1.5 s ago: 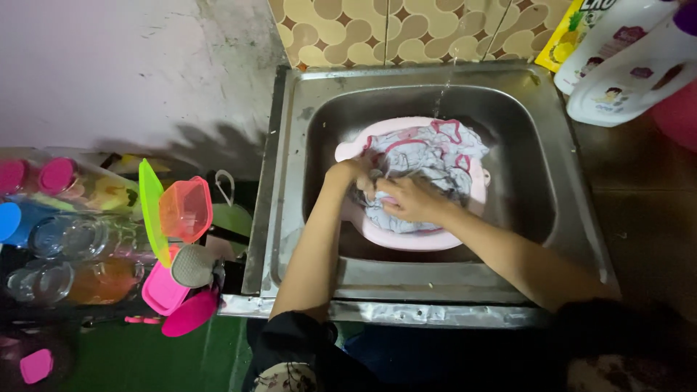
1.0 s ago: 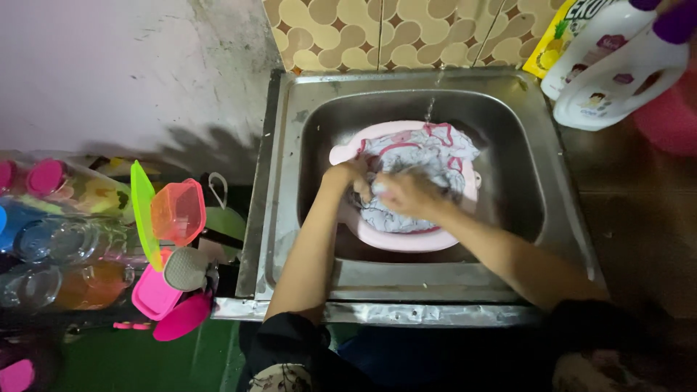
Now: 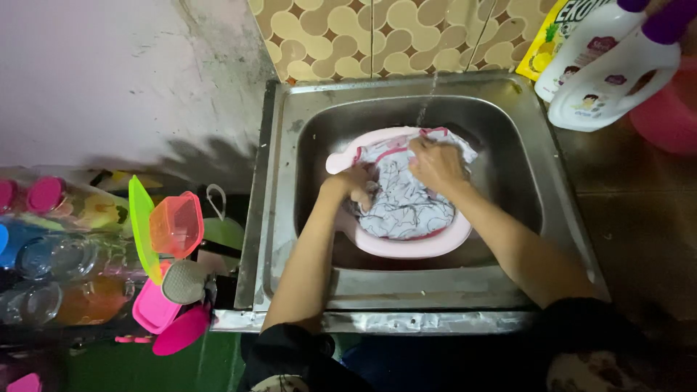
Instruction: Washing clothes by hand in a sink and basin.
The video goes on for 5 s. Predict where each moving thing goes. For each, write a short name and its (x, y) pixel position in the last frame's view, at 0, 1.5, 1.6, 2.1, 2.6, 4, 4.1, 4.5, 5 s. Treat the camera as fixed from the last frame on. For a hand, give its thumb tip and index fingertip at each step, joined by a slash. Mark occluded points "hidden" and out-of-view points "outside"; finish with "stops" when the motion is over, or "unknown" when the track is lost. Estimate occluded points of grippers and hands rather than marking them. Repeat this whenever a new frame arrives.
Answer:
left hand: (375, 214)/(386, 185) (358, 192)/(371, 185) (364, 187)/(369, 177) (375, 175)/(365, 171) (371, 186)/(366, 181) (375, 171)/(370, 167) (376, 170)/(371, 166) (374, 173)/(371, 168) (365, 179)/(372, 172)
right hand: (417, 158)/(419, 149) (373, 210)/(367, 195) (394, 183)/(388, 171) (378, 208)/(377, 193) (370, 202)/(368, 194) (388, 177)/(385, 170) (402, 161)/(402, 155) (370, 206)/(364, 194) (367, 202)/(366, 193)

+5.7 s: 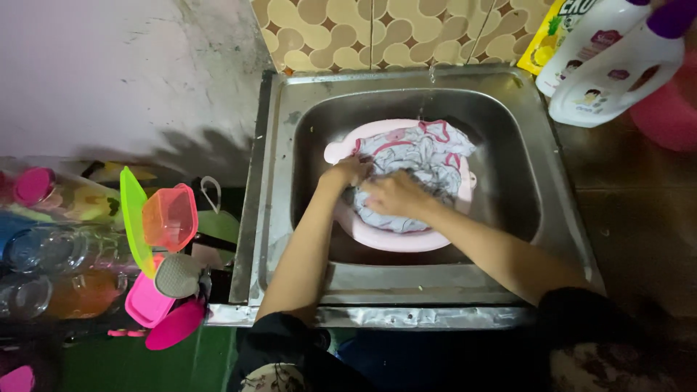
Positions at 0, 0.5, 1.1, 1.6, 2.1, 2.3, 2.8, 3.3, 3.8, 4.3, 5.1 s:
left hand: (366, 179)/(369, 172) (366, 172)/(365, 173) (370, 162)/(366, 163) (369, 162)/(367, 160) (369, 167)/(366, 168) stops
right hand: (367, 202)/(362, 191) (372, 197)/(375, 193) (375, 194)/(370, 182) (390, 163)/(391, 154) (403, 156)/(405, 149) (382, 176)/(380, 162) (398, 155)/(399, 146) (408, 148)/(409, 139) (398, 158)/(398, 151) (371, 204)/(369, 193) (400, 164)/(399, 155)

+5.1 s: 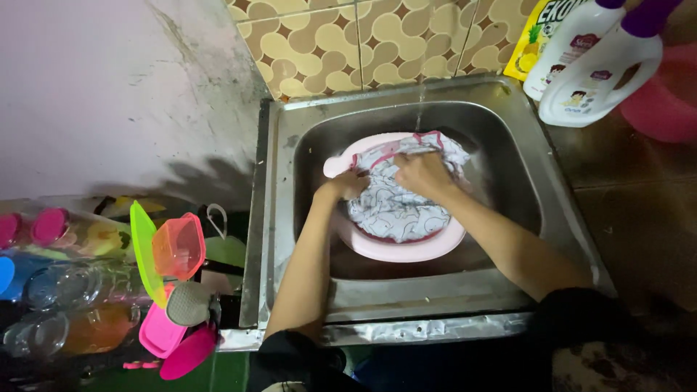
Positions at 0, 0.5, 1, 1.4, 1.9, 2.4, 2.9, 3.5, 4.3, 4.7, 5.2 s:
left hand: (370, 181)/(357, 184) (376, 183)/(356, 164) (379, 219)/(375, 197) (375, 183)/(377, 177) (361, 165)/(355, 163) (392, 218)/(377, 201) (379, 178)/(374, 178) (373, 173)/(372, 174) (347, 150)/(345, 148) (348, 154)/(344, 153) (361, 156)/(351, 162)
right hand: (398, 174)/(397, 166) (414, 149)/(420, 135) (415, 148)/(422, 142) (398, 185)/(413, 178) (400, 195)/(407, 188) (394, 169)/(400, 173) (402, 198)/(416, 185) (409, 187)/(405, 187) (426, 157)/(437, 158) (418, 182)/(423, 165) (427, 159)/(443, 157)

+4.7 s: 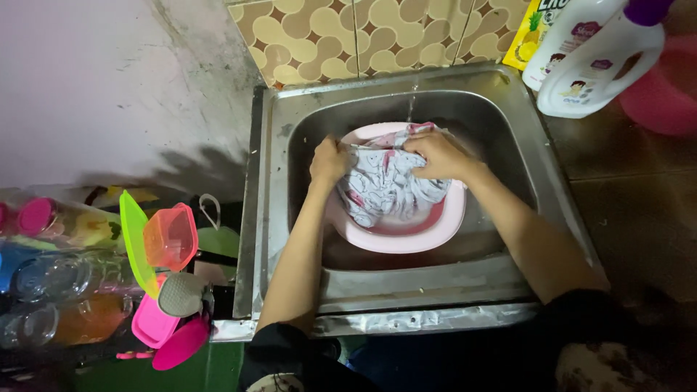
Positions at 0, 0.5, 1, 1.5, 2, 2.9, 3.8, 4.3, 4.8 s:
left hand: (343, 146)/(338, 144) (355, 147)/(346, 153) (368, 187)/(368, 169) (361, 187)/(359, 177) (362, 187)/(357, 175) (356, 200)/(359, 185) (368, 162)/(375, 173) (368, 178)/(370, 174) (365, 178)/(370, 177)
right hand: (413, 174)/(418, 157) (423, 151)/(439, 148) (430, 206)/(432, 183) (414, 153)/(414, 144) (417, 141)/(428, 129) (437, 128)/(440, 117) (395, 143)/(403, 142) (401, 154)/(403, 153) (374, 185)/(379, 181)

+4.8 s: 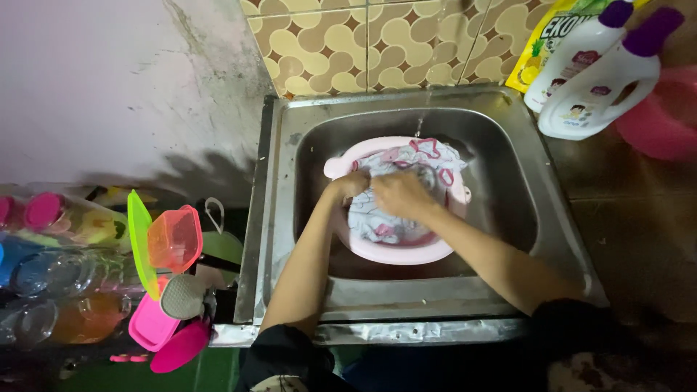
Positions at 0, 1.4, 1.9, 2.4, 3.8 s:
left hand: (366, 186)/(372, 186) (366, 193)/(373, 186) (371, 187)/(371, 176) (366, 173)/(370, 182) (388, 197)/(368, 175)
right hand: (377, 193)/(382, 189) (403, 168)/(406, 171) (406, 170)/(415, 167) (434, 151)/(447, 155) (423, 173)/(428, 152)

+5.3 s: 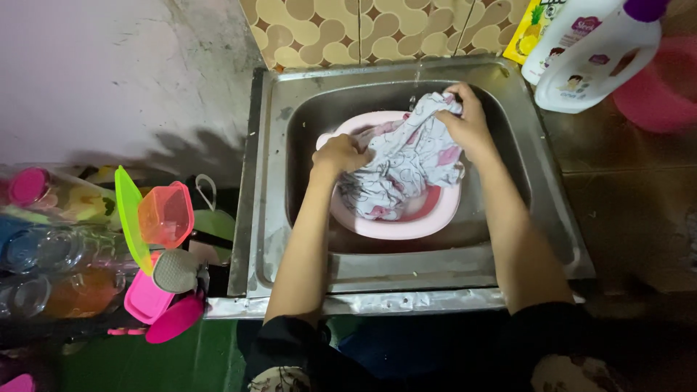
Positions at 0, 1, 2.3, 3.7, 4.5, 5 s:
white patterned garment with pink trim: (403, 161) (393, 165) (401, 168) (391, 179) (385, 174) (385, 180)
left hand: (373, 157)/(358, 158) (359, 109)/(365, 124) (379, 149)/(381, 151) (380, 142)/(382, 140) (389, 135)/(382, 137) (390, 83)/(387, 90)
right hand: (437, 112)/(442, 97) (420, 153)/(424, 147) (379, 146)/(384, 145) (410, 67)/(412, 71) outside outside

